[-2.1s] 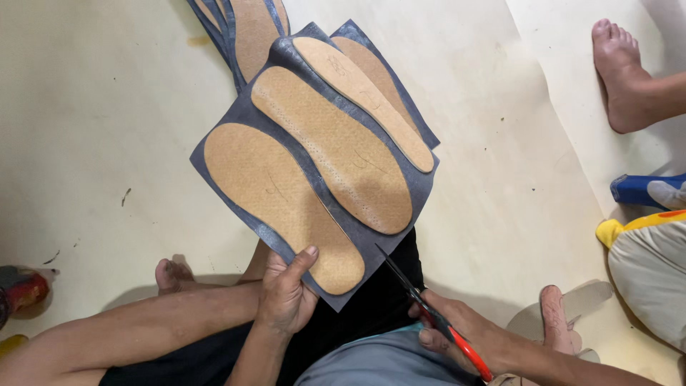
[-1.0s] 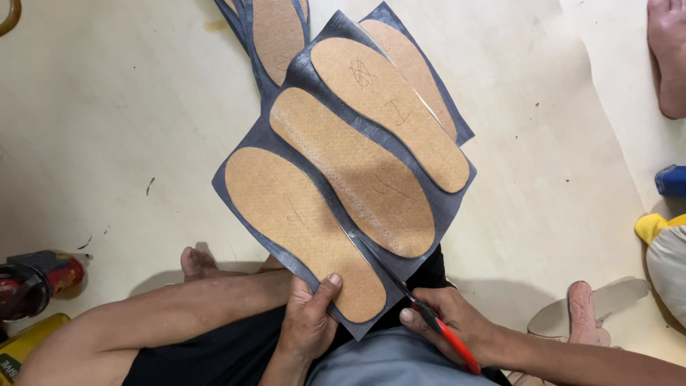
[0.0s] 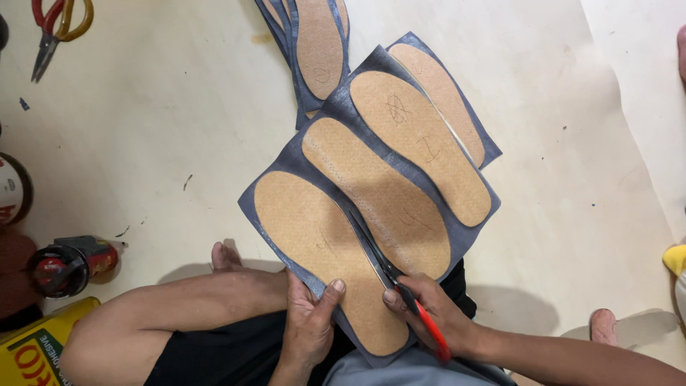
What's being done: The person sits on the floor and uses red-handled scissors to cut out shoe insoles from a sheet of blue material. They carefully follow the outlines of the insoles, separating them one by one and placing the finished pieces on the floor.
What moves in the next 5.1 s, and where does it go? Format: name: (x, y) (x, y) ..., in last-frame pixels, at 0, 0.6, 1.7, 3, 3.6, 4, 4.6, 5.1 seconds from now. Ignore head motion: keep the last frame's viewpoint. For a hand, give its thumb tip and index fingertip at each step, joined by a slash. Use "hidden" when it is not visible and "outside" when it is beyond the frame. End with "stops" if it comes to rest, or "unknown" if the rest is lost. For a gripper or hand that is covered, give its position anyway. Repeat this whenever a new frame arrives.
red-handled scissors: (399, 289) (386, 269) (381, 250) (341, 205) (428, 210) (460, 276) (465, 315) (462, 319)
tan insole on blue backing: (328, 257) (319, 264) (313, 265) (295, 252) (188, 116) stops
tan insole on blue backing: (377, 197) (366, 199) (357, 192) (363, 232) (369, 219) (327, 187) (345, 211) (344, 216)
tan insole on blue backing: (423, 144) (414, 152) (407, 153) (400, 163) (388, 162) (370, 149) (393, 158) (397, 160)
tan insole on blue backing: hidden hidden (418, 105) (435, 124) (417, 130) (410, 118) (429, 116) (435, 117)
tan insole on blue sheet: (443, 101) (438, 102) (434, 97) (448, 103) (432, 111) (431, 107) (454, 104) (457, 103)
left hand: (338, 281)/(313, 246) (324, 290)/(302, 255) (302, 275)/(270, 232) (269, 274)/(237, 227) (364, 238)/(320, 217) (331, 206)/(322, 177) (360, 242)/(343, 210) (358, 249)/(341, 215)
right hand: (384, 292)/(413, 310) (369, 270)/(398, 289) (354, 255)/(395, 271) (318, 228)/(357, 237) (404, 217)/(424, 245) (457, 291)/(459, 297) (450, 325)/(437, 321) (442, 317)/(467, 340)

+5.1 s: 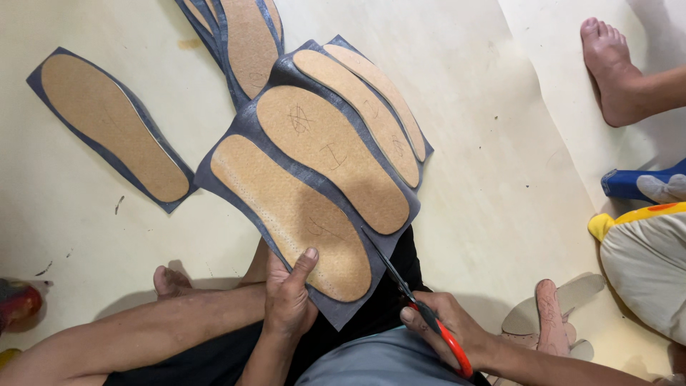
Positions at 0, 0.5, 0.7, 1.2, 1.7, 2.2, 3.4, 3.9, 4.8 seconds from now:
red-handled scissors: (420, 307) (408, 308) (404, 311) (388, 302) (378, 292) (359, 289) (314, 267) (294, 250) (396, 225)
tan insole on blue backing: (294, 219) (290, 238) (288, 243) (279, 258) (277, 264) (277, 274) (278, 275) (277, 269) (117, 116)
tan insole on blue backing: (332, 157) (331, 177) (331, 181) (317, 201) (300, 211) (281, 223) (258, 243) (243, 254) (290, 240)
tan insole on blue backing: (364, 109) (366, 126) (370, 130) (360, 149) (346, 161) (331, 173) (320, 196) (311, 211) (322, 172)
tan insole on blue sheet: (384, 94) (395, 98) (402, 103) (394, 121) (381, 130) (369, 137) (358, 145) (347, 156) (373, 142)
left hand: (312, 251)/(293, 218) (309, 273)/(288, 236) (306, 277)/(286, 242) (294, 296)/(274, 259) (274, 277)/(246, 240) (271, 291)/(246, 251) (267, 313)/(238, 262) (262, 326)/(234, 268) (296, 243)/(253, 231)
right hand: (401, 307)/(427, 326) (387, 307)/(413, 324) (383, 307)/(411, 324) (368, 306)/(398, 316) (357, 297)/(388, 305) (335, 296)/(372, 299) (289, 275)/(326, 286) (265, 256)/(309, 268) (379, 236)/(391, 264)

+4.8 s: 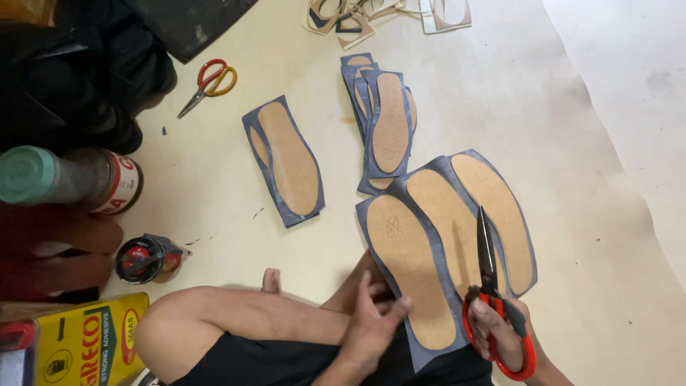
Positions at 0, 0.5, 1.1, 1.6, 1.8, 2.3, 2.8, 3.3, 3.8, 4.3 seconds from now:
red-handled scissors: (492, 298) outside outside outside outside (477, 377) (462, 359) (458, 342) (463, 327) (459, 315)
tan insole on blue backing: (413, 272) (390, 241) (384, 269) (382, 274) (385, 280) (386, 287) (388, 302) (388, 307) stops
tan insole on blue backing: (452, 229) (460, 222) (450, 232) (446, 234) (450, 241) (450, 246) (449, 257) stops
tan insole on blue sheet: (499, 219) (503, 211) (497, 205) (492, 206) (492, 213) (491, 217) (491, 227) (492, 231) stops
left hand: (399, 285)/(357, 267) (414, 267)/(409, 245) (416, 297)/(409, 270) (411, 303)/(403, 276) (416, 312)/(410, 286) (412, 310)/(398, 277) (411, 325)/(397, 292) (409, 329)/(399, 295) (405, 330)/(394, 297) (396, 310)/(375, 271)
right hand: (475, 302)/(479, 333) outside/(529, 368) outside outside (465, 379)/outside (456, 369)/outside (443, 352)/(462, 380) (442, 336)/(467, 365) (448, 322)/(469, 351) (440, 311)/(467, 336)

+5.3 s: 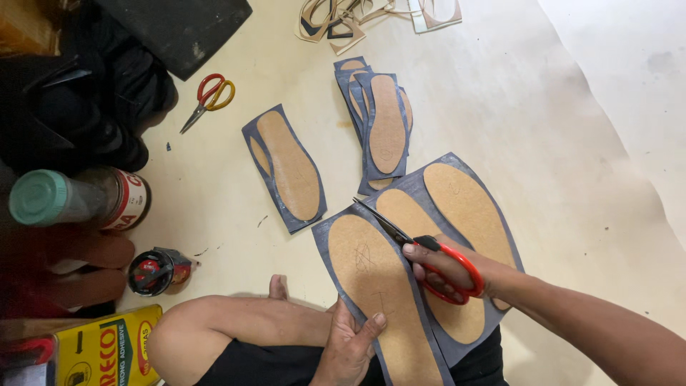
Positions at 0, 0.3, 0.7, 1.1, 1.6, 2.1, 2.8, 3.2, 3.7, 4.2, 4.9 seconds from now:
red-handled scissors: (422, 246) (432, 227) (514, 286) (530, 379) (520, 378) (517, 380) (511, 381) (501, 374) (493, 367) (484, 363) (469, 330)
tan insole on blue backing: (382, 300) (378, 292) (288, 182) stops
tan insole on blue backing: (429, 262) (437, 268) (437, 268) (427, 232) (441, 248) (437, 252) (428, 263) (423, 271) (416, 280) (413, 289) (417, 297)
tan insole on blue sheet: (476, 225) (484, 226) (484, 226) (479, 211) (484, 214) (480, 216) (474, 228) (471, 238) (468, 250) (469, 258) (474, 257)
left hand: (381, 316)/(369, 276) (379, 305)/(371, 269) (358, 260)/(327, 246) (422, 255)/(417, 243) (431, 275)/(425, 251) (428, 281)/(426, 256) (424, 293)/(418, 268) (421, 303)/(414, 275) (415, 314)/(408, 284) (409, 310)/(396, 274) (417, 307)/(404, 268)
right hand: (403, 243)/(420, 281) (416, 223)/(421, 261) (485, 287)/(499, 309) (512, 380)/outside (500, 375)/(492, 377) (496, 367)/outside (487, 365)/outside (481, 362)/outside (476, 362)/outside (471, 362)/outside (453, 330)/(476, 354)

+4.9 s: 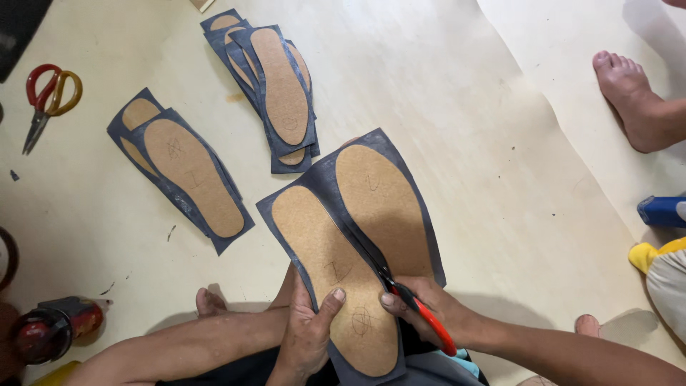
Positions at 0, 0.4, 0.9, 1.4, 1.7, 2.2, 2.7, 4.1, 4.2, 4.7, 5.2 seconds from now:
red-handled scissors: (399, 292) (381, 268) (358, 240) (357, 226) (418, 219) (368, 265) (287, 322) (287, 320) (287, 321) (280, 322) (281, 319)
tan insole on blue backing: (338, 279) (329, 274) (321, 269) (258, 246) (172, 183) stops
tan insole on blue sheet: (387, 220) (376, 217) (365, 217) (354, 234) (354, 234) (298, 262) (194, 336) (202, 351) (196, 356) (208, 362) (212, 373)
left hand: (340, 290)/(323, 248) (331, 288)/(310, 243) (322, 286)/(301, 241) (249, 261)/(237, 225) (238, 241)/(222, 226) (281, 250)/(286, 226) (176, 332)/(163, 285) (162, 340)/(143, 293) (156, 346)/(133, 292) (173, 351)/(146, 294) (184, 360)/(168, 303)
right hand: (382, 298)/(410, 312) (361, 274)/(387, 294) (331, 241)/(361, 265) (337, 220)/(346, 253) (393, 231)/(407, 237) (337, 283)/(328, 264) (265, 353)/(272, 330) (266, 346)/(298, 322) (263, 346)/(299, 321) (260, 348)/(296, 327) (265, 349)/(296, 323)

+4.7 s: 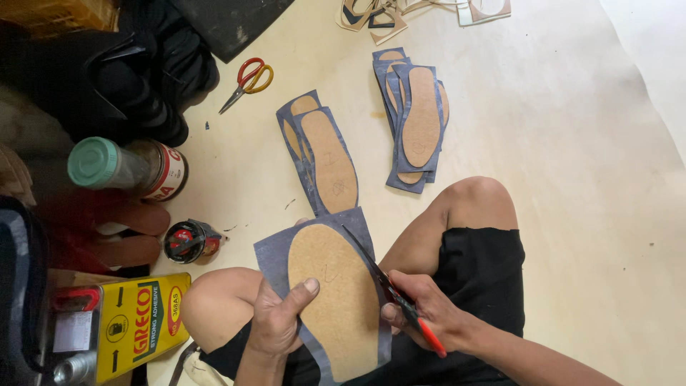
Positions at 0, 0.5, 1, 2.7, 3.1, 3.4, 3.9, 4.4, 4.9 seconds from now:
red-handled scissors: (397, 296) (397, 294) (395, 301) (368, 266) (366, 291) (367, 293) (372, 293) (373, 298) (374, 303)
tan insole on blue sheet: (337, 300) (337, 310) (331, 327) (250, 281) (250, 284) (254, 286) (245, 283) (237, 267) (243, 252)
left hand: (312, 281)/(300, 233) (316, 291)/(312, 246) (316, 306)/(319, 272) (319, 272)/(319, 248) (311, 274)/(314, 245) (314, 278)/(289, 247) (311, 284)/(278, 251) (304, 289)/(275, 252) (287, 285)/(264, 245)
right hand: (380, 307)/(403, 309) (384, 310)/(402, 306) (381, 314)/(394, 309) (340, 287)/(342, 300) (341, 307)/(344, 293) (342, 308)/(342, 293) (353, 307)/(352, 299) (355, 310)/(358, 309) (355, 315)/(363, 316)

